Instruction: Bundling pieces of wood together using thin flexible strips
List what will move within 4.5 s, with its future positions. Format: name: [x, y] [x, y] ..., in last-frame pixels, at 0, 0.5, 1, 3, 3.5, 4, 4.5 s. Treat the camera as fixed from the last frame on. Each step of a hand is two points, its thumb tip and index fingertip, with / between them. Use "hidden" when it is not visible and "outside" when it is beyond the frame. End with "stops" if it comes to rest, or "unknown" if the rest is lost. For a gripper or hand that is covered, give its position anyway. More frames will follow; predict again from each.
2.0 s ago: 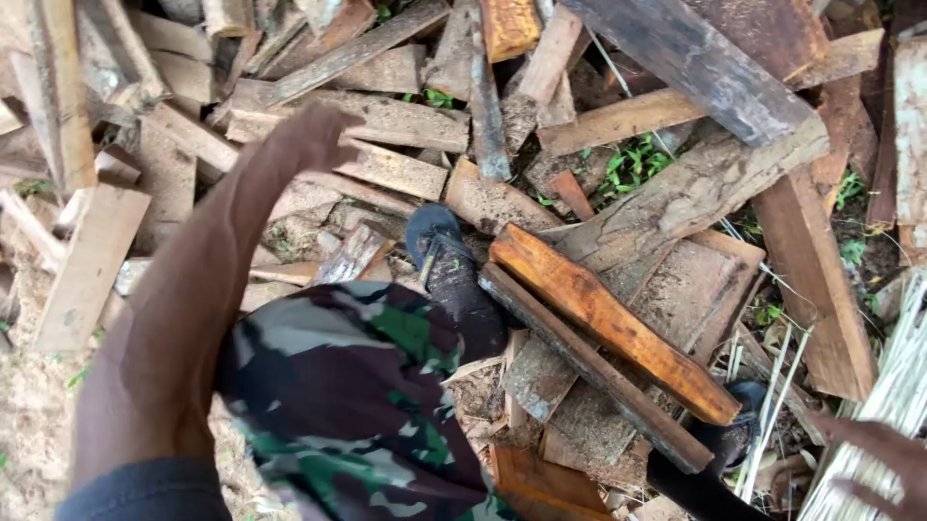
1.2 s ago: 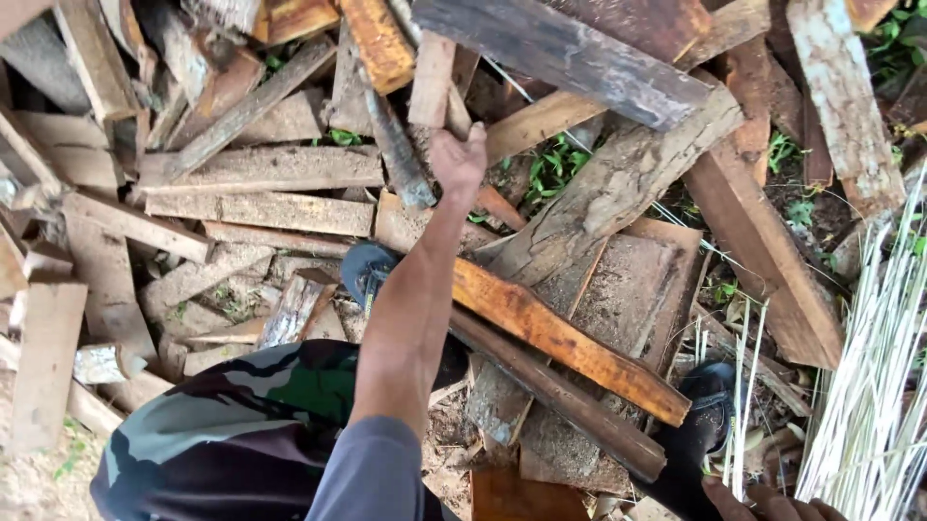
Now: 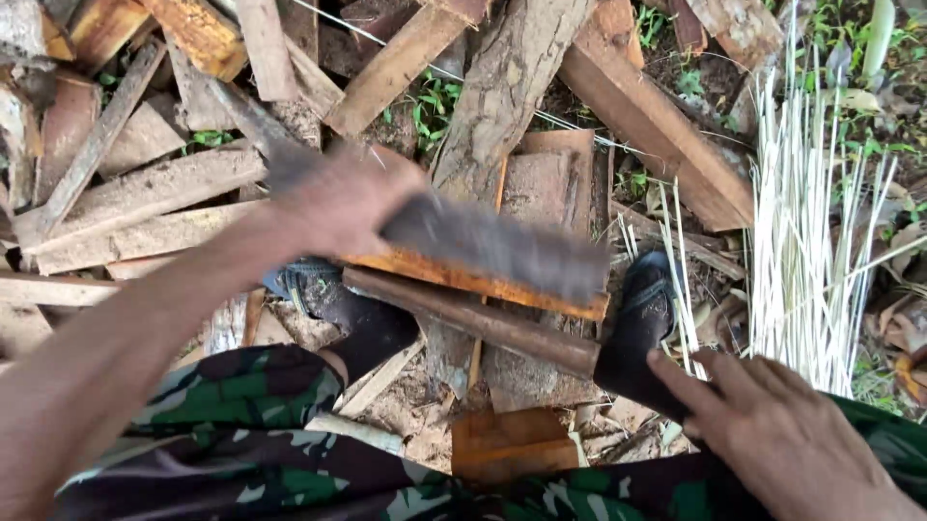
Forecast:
dark grey wooden plank: [442, 229] [463, 301] [462, 294] [442, 277] [448, 277] [448, 270] [474, 251]
narrow brown wooden plank: [471, 318] [471, 318] [523, 344] [514, 276] stops
thin pale binding strip: hidden hidden hidden outside [820, 313] outside outside
left hand: [378, 241]/[410, 184] [430, 330]/[494, 253] [486, 339]/[554, 278] [498, 265]/[511, 220] [481, 262]/[487, 219] [486, 255]/[489, 215] [479, 237]/[483, 204]
right hand: [703, 419]/[666, 349] [648, 402]/[654, 332] [606, 348]/[620, 341] outside [764, 352]/[760, 360] [829, 378]/[839, 371] outside

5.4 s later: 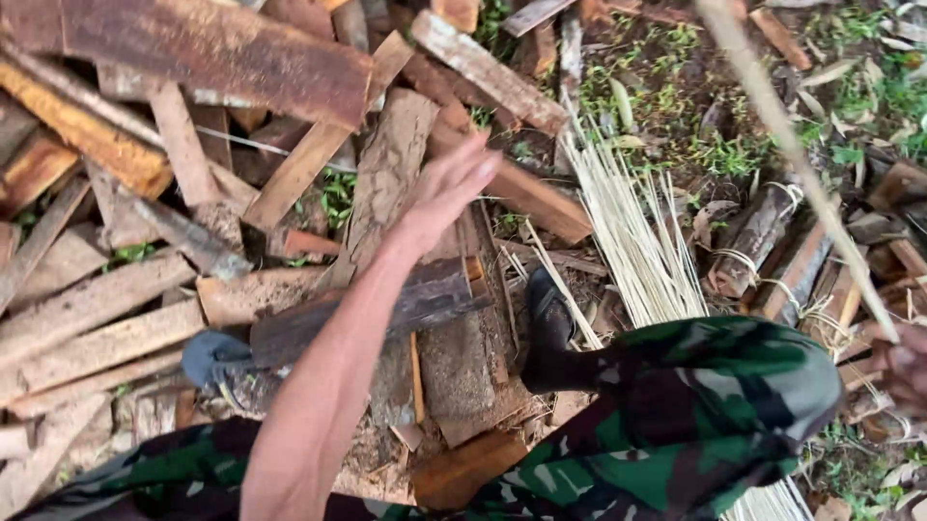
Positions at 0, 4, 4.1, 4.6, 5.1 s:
orange wooden plank: [472, 268] [376, 299] [379, 300] [377, 291] [371, 296]
narrow brown wooden plank: [427, 323] [438, 324] [495, 307] [441, 318] [435, 326]
thin pale binding strip: [797, 159] [486, 291] [482, 290] [473, 291] [459, 293]
left hand: [491, 163]/[485, 127] [466, 284]/[455, 261] [467, 285]/[455, 260] [470, 277]/[466, 256] [461, 269]/[459, 269]
right hand: [894, 352]/[864, 324] [554, 316]/[551, 317] [537, 338]/[534, 333] [502, 375]/[497, 354] [453, 370]/[459, 371]

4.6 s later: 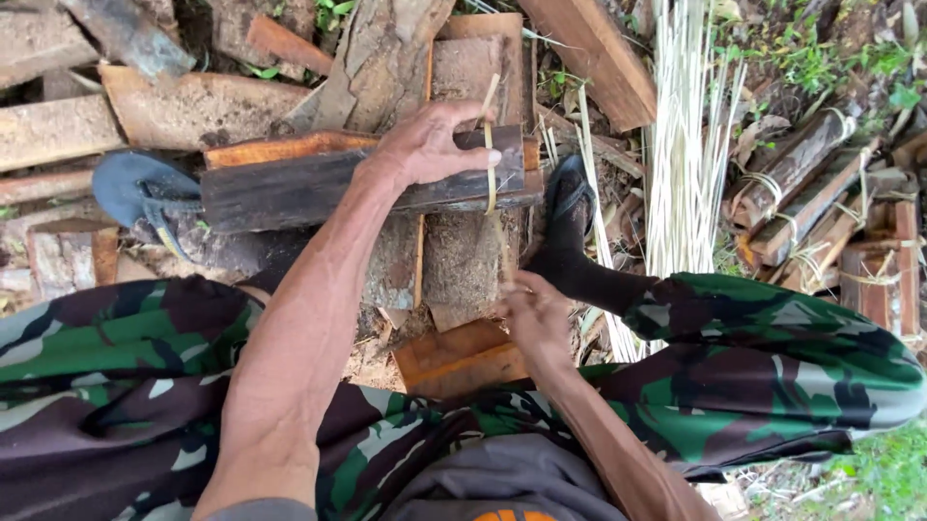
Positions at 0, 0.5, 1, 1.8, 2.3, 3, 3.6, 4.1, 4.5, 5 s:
dark grey wooden plank: [355, 181] [348, 191] [338, 209] stops
orange wooden plank: [348, 145] [338, 150] [330, 166] stops
narrow brown wooden plank: [442, 207] [437, 218] [455, 227] hidden hidden hidden hidden hidden hidden hidden
thin pale binding strip: [491, 181] [483, 183] [483, 195] [482, 197] [469, 200] [468, 193] [467, 191] [458, 202] [465, 194] [457, 206]
left hand: [494, 161]/[491, 128] [491, 149]/[484, 147] [482, 76]/[491, 98] [509, 115]/[503, 109] [474, 112]/[477, 152] [479, 202]/[468, 165] [470, 179]/[470, 172] [462, 161]/[469, 161] [457, 84]/[458, 86] [456, 61]/[462, 56]
right hand: [506, 290]/[503, 264] [463, 286]/[465, 285] [473, 292]/[481, 320] [469, 182]/[460, 189] [477, 205]/[463, 210] [458, 158]/[452, 148] [468, 157]/[504, 166] [464, 208]/[458, 207] [482, 98]/[455, 120] [453, 139]/[447, 166]

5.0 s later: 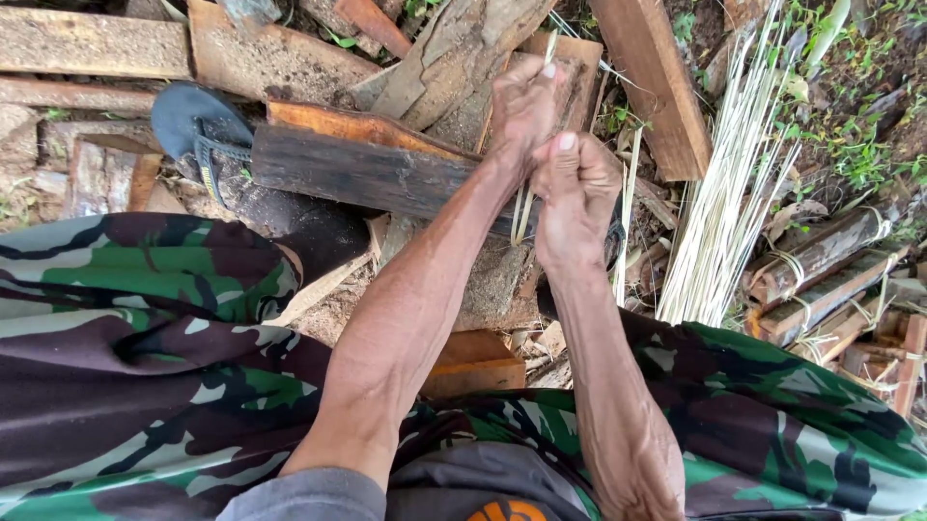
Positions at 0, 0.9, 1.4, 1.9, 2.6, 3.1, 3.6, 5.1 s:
dark grey wooden plank: [394, 174] [394, 174] [403, 187] [404, 177] [412, 183] [405, 188] [399, 195] [386, 181]
thin pale binding strip: [523, 207] [533, 180] [542, 206] [537, 211] [529, 212] [524, 230] [518, 230] [513, 248]
left hand: [554, 70]/[562, 66] [540, 164]/[549, 164] [515, 188]/[528, 192] [513, 145]/[525, 154] [547, 183]/[556, 175] [522, 198]/[534, 189] [533, 224]/[544, 190] [527, 247]/[545, 220]
right hand: [557, 143]/[542, 167] [456, 228]/[471, 226] [580, 169]/[549, 187] [590, 208]/[545, 174] [611, 202]/[611, 193] [564, 174]/[563, 202] [552, 165]/[551, 167] [591, 231]/[590, 229]

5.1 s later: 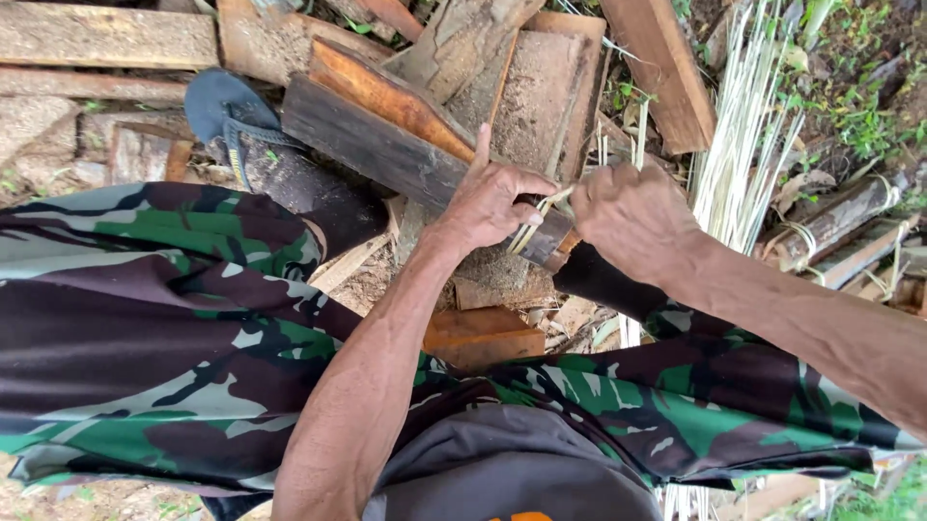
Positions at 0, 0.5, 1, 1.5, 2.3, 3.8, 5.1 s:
dark grey wooden plank: [413, 162] [416, 165] [425, 185] [420, 180] [408, 179] [396, 170] [390, 188]
orange wooden plank: [423, 119] [430, 121] [435, 138] [431, 133] [419, 134] [414, 133] [406, 147]
thin pale binding strip: [533, 221] [528, 234] [528, 226] [526, 225] [521, 235] [513, 236] [513, 232]
left hand: [546, 219]/[562, 192] [536, 211]/[542, 190] [544, 215]/[531, 172] [533, 205]/[543, 206] [533, 211]/[543, 210] [527, 218]/[532, 215] [523, 219]/[526, 212]
right hand: [606, 200]/[605, 199] [529, 194]/[525, 197] [542, 174]/[566, 197] [587, 206]/[589, 208] [571, 227]/[560, 226] [568, 227]/[558, 216] [547, 214]/[591, 199]

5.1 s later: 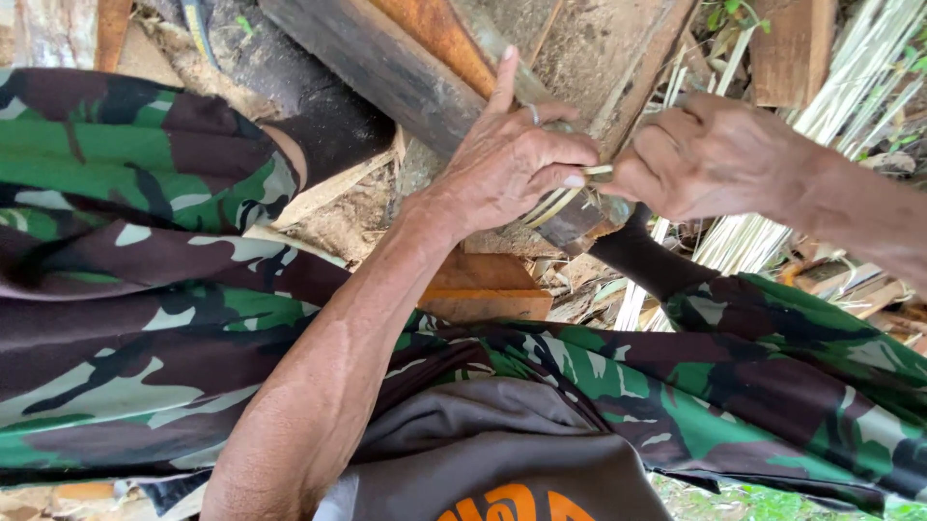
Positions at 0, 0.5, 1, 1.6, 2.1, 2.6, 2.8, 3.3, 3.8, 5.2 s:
dark grey wooden plank: [423, 104] [439, 86] [444, 91] [439, 96] [434, 96] [449, 117] [455, 118] [465, 110] outside outside
orange wooden plank: [456, 51] [481, 44] [486, 44] [478, 48] [470, 49] [461, 29] [465, 38] [488, 50] [805, 16] [503, 23]
thin pale binding strip: [562, 197] [583, 194] [582, 185] [578, 190] [570, 196] [550, 201] [551, 205] [555, 260] outside [365, 6]
left hand: [582, 185]/[590, 177] [546, 244]/[609, 146] [546, 239]/[610, 144] [566, 239]/[607, 163] [561, 233]/[595, 177] [369, 66]/[389, 96] [373, 52]/[400, 69] outside/[426, 37] outside outside
right hand: [607, 182]/[670, 178] [613, 190]/[669, 200] [660, 175]/[669, 187] [639, 198]/[656, 199] [635, 192]/[613, 196] [444, 67]/outside [428, 107]/outside [456, 156]/outside outside [619, 416]/[633, 414]

